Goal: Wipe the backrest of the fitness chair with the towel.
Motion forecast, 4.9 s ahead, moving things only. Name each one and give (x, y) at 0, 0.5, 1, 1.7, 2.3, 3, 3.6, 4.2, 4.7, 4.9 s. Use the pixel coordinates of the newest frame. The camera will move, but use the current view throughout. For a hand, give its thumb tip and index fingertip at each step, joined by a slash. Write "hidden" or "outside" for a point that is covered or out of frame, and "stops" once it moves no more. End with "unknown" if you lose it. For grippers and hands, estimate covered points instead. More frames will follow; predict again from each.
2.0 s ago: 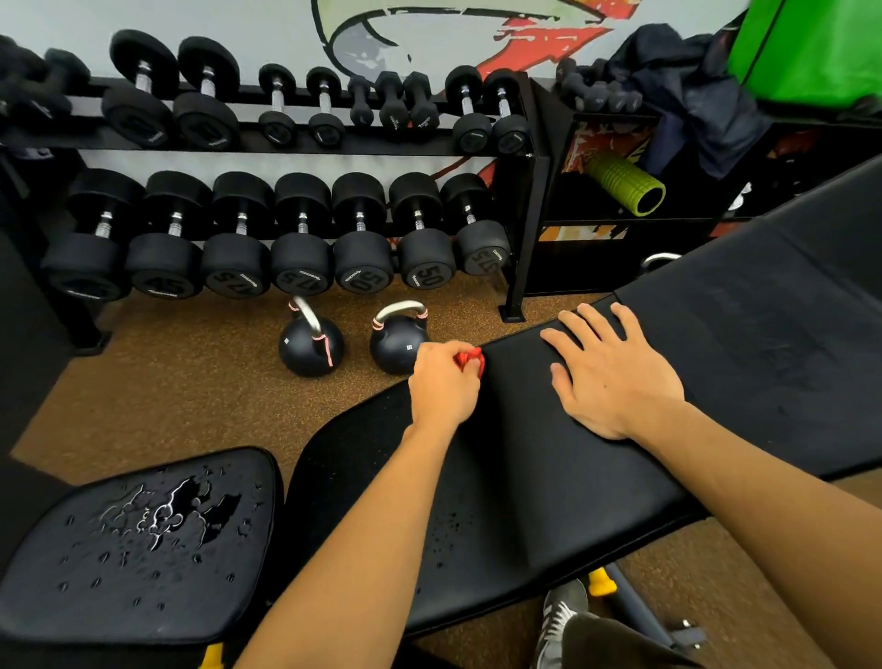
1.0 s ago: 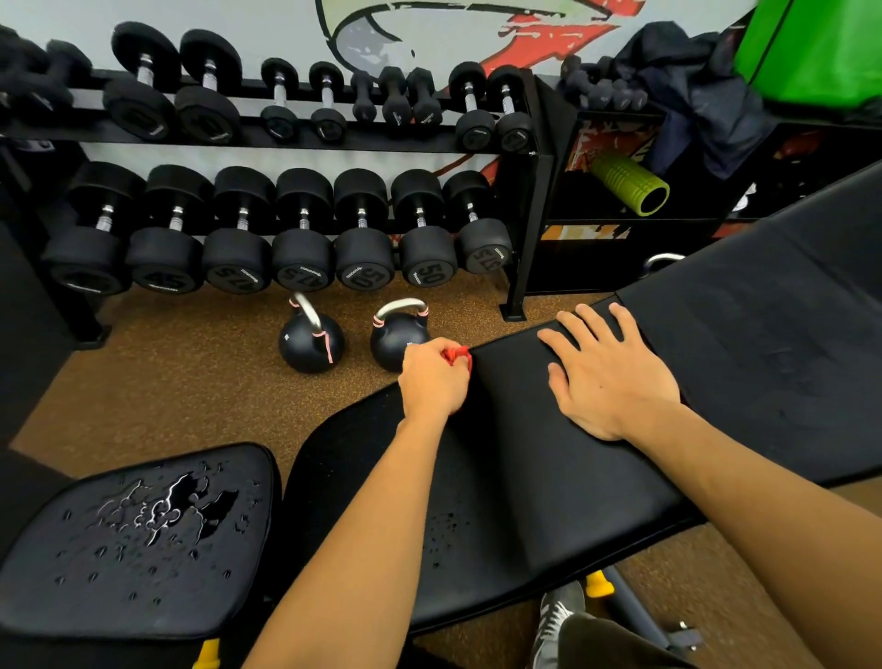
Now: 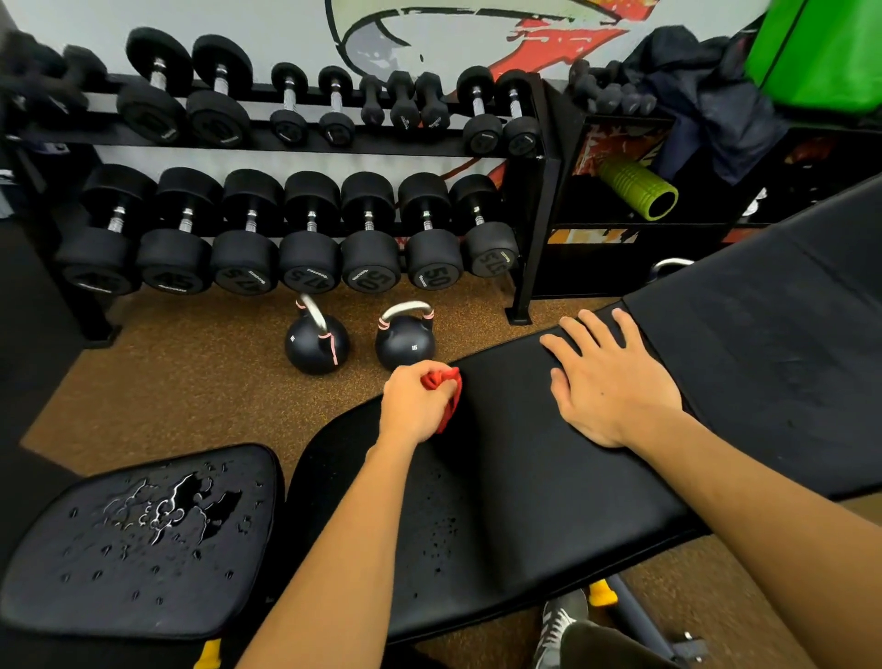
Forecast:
red towel: (444, 390) (435, 403) (453, 418) (449, 445) (478, 467) (424, 619) (430, 613) (424, 623) (416, 622) (401, 575)
left hand: (450, 379)/(453, 373) (444, 394)/(446, 388) (467, 413)/(467, 404) (461, 437)/(464, 429) (492, 467)/(497, 455) (438, 591)/(439, 578) (442, 604)/(443, 582) (434, 614)/(436, 596) (427, 620)/(433, 603) (418, 572)/(424, 561)
right hand: (558, 371)/(557, 340) (556, 369)/(552, 335) (555, 371)/(553, 337) (556, 370)/(551, 335) (555, 368)/(549, 337) (496, 537)/(492, 504) (485, 530)/(486, 506) stops

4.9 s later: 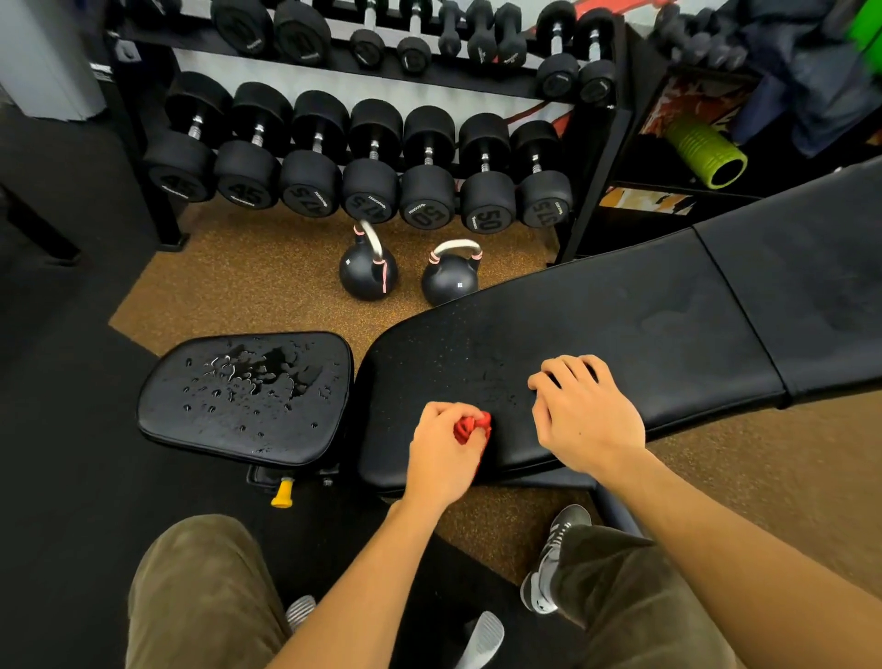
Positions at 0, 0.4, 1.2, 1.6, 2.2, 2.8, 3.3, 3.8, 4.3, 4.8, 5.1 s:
red towel: (471, 426) (474, 428) (474, 423) (498, 424) (472, 393) (489, 363) (487, 350) (484, 341) (478, 335) (482, 316) (466, 297)
left hand: (485, 426)/(491, 418) (485, 420)/(492, 411) (487, 416)/(492, 407) (508, 427)/(514, 414) (483, 392)/(487, 383) (498, 365)/(501, 355) (495, 348)/(499, 340) (491, 341)/(495, 333) (485, 334)/(489, 326) (489, 313)/(493, 309) (471, 292)/(475, 288)
right hand: (544, 400)/(543, 390) (543, 400)/(542, 388) (563, 407)/(546, 379) (565, 383)/(553, 357) (560, 325)/(554, 307) (533, 288)/(546, 265) (532, 290)/(544, 267) stops

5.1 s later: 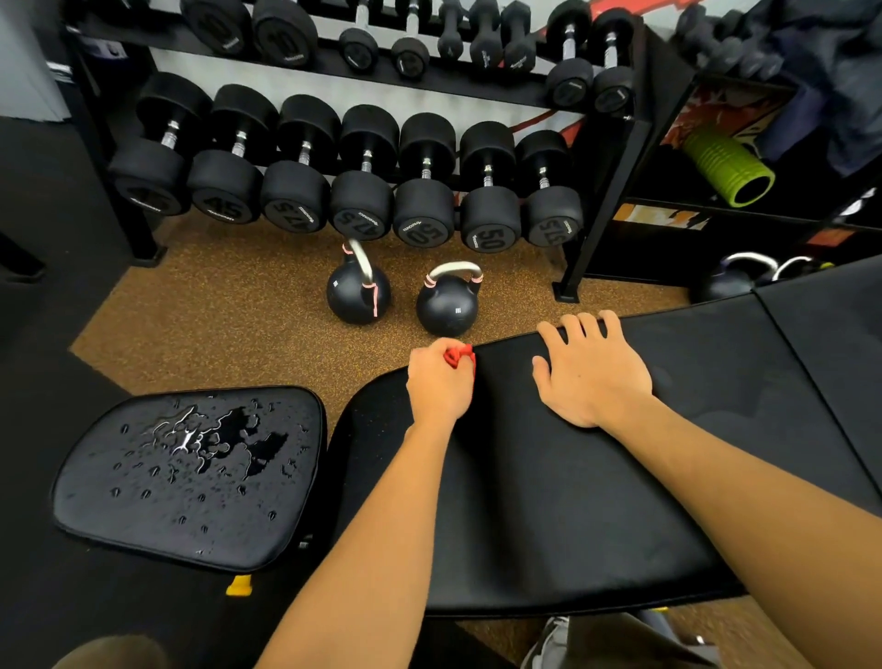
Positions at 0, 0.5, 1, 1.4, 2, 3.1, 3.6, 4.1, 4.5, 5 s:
red towel: (460, 357) (469, 360) (507, 453) (430, 560) (385, 561) (350, 548) (338, 521) (340, 496) (341, 497) (358, 495)
left hand: (467, 351)/(472, 347) (477, 359)/(484, 354) (517, 463)/(527, 453) (442, 575)/(448, 552) (394, 563)/(392, 547) (356, 556)/(354, 530) (337, 523)/(333, 502) (338, 508)/(335, 484) (341, 506)/(338, 488) (356, 504)/(362, 487)
right hand: (538, 357)/(549, 324) (538, 356)/(547, 321) (539, 355)/(547, 323) (503, 438)/(497, 404) (492, 540)/(504, 491) (487, 537)/(502, 495) stops

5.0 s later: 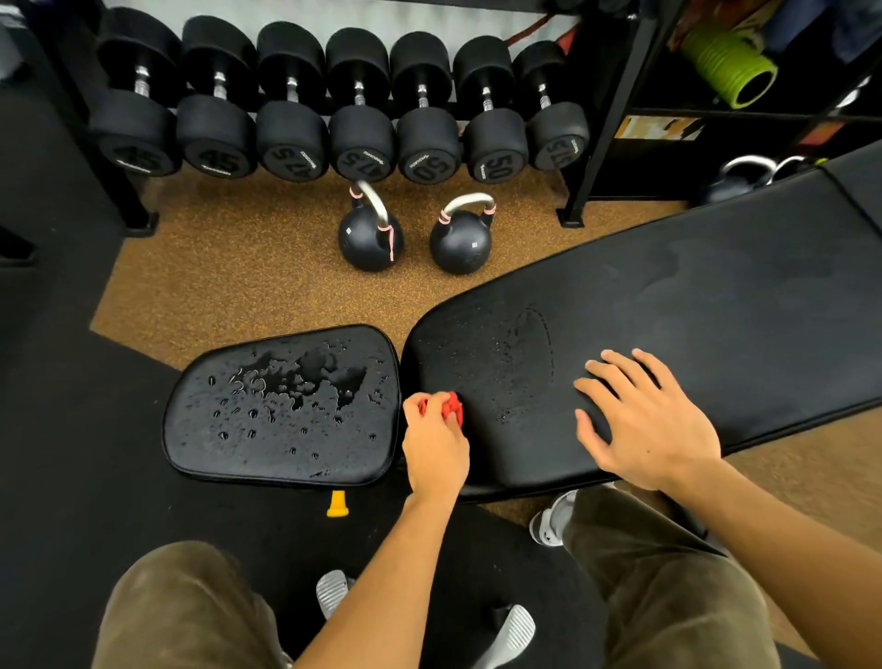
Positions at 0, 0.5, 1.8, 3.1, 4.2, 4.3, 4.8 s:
red towel: (448, 408) (463, 400) (473, 407) (529, 374) (504, 368) (503, 352) (482, 295)
left hand: (449, 416)/(450, 402) (463, 407)/(465, 394) (473, 417)/(481, 400) (532, 383)/(545, 365) (507, 376)/(519, 360) (503, 354)/(512, 338) (479, 285)/(486, 279)
right hand: (583, 417)/(588, 385) (582, 416)/(587, 386) (585, 412)/(587, 384) (588, 407)/(588, 381) (611, 373)/(598, 363) (612, 347)/(602, 333) (586, 278)/(598, 242)

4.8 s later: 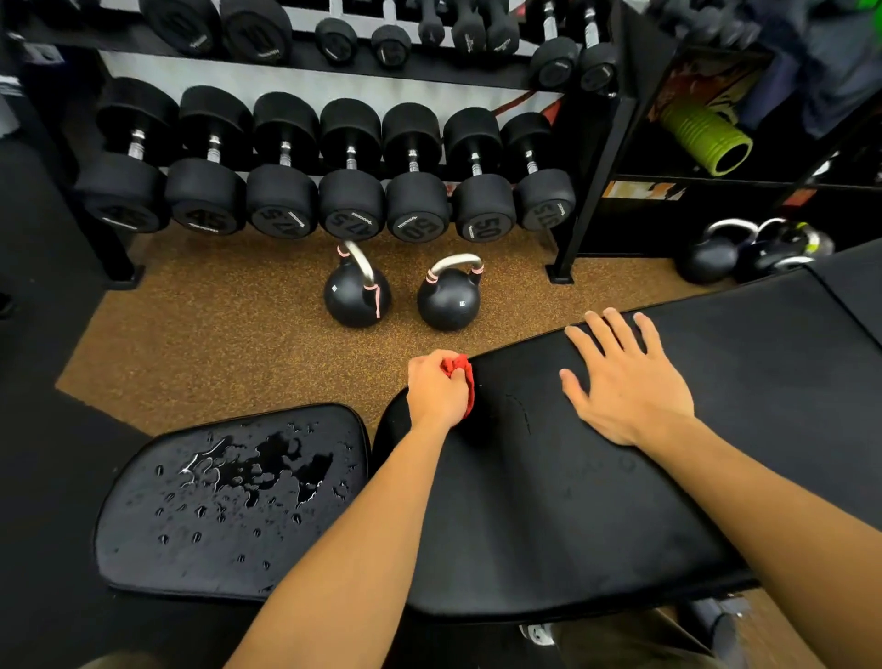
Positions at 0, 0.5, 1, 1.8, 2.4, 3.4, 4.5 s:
red towel: (460, 378) (470, 367) (475, 380) (538, 431) (451, 480) (385, 416) (453, 384)
left hand: (457, 368)/(465, 361) (470, 372)/(478, 360) (477, 387)/(484, 373) (542, 448)/(550, 427) (471, 493)/(431, 452) (394, 427)/(375, 403) (445, 398)/(461, 376)
right hand: (568, 370)/(580, 329) (568, 369)/(578, 328) (569, 372)/(580, 332) (570, 373)/(580, 334) (472, 450)/(481, 424) (441, 441)/(427, 426) (487, 378)/(509, 350)

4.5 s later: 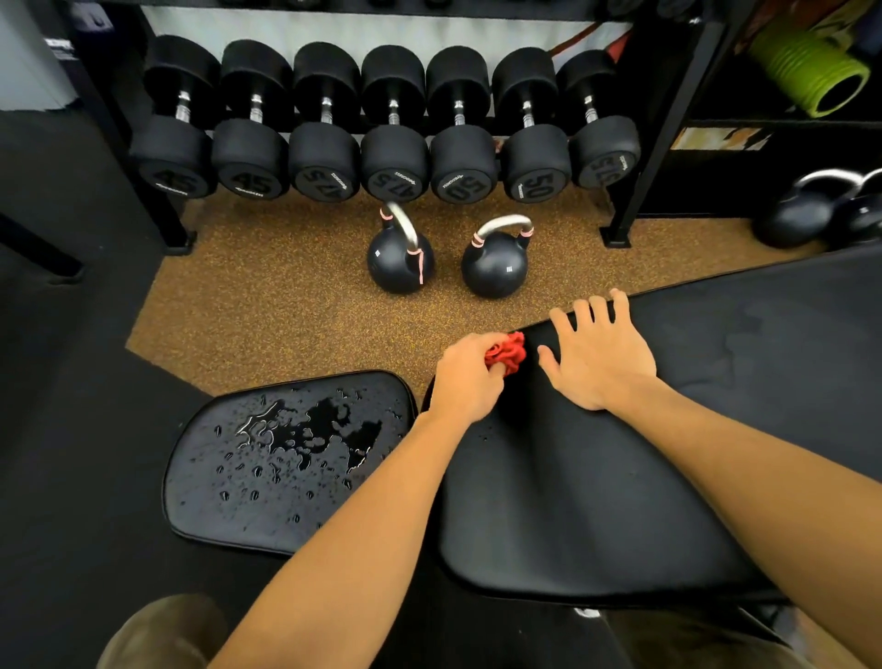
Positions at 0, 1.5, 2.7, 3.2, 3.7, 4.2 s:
red towel: (506, 353) (453, 393) (421, 411) (455, 377) (461, 445) (467, 407)
left hand: (497, 368)/(515, 345) (441, 402)/(433, 394) (425, 427)/(415, 399) (452, 399)/(455, 376) (465, 467)/(458, 437) (475, 428)/(464, 382)
right hand: (544, 348)/(568, 318) (543, 348)/(561, 315) (637, 473)/(631, 435) (674, 501)/(665, 469) (673, 503)/(664, 478) (668, 505)/(663, 489)

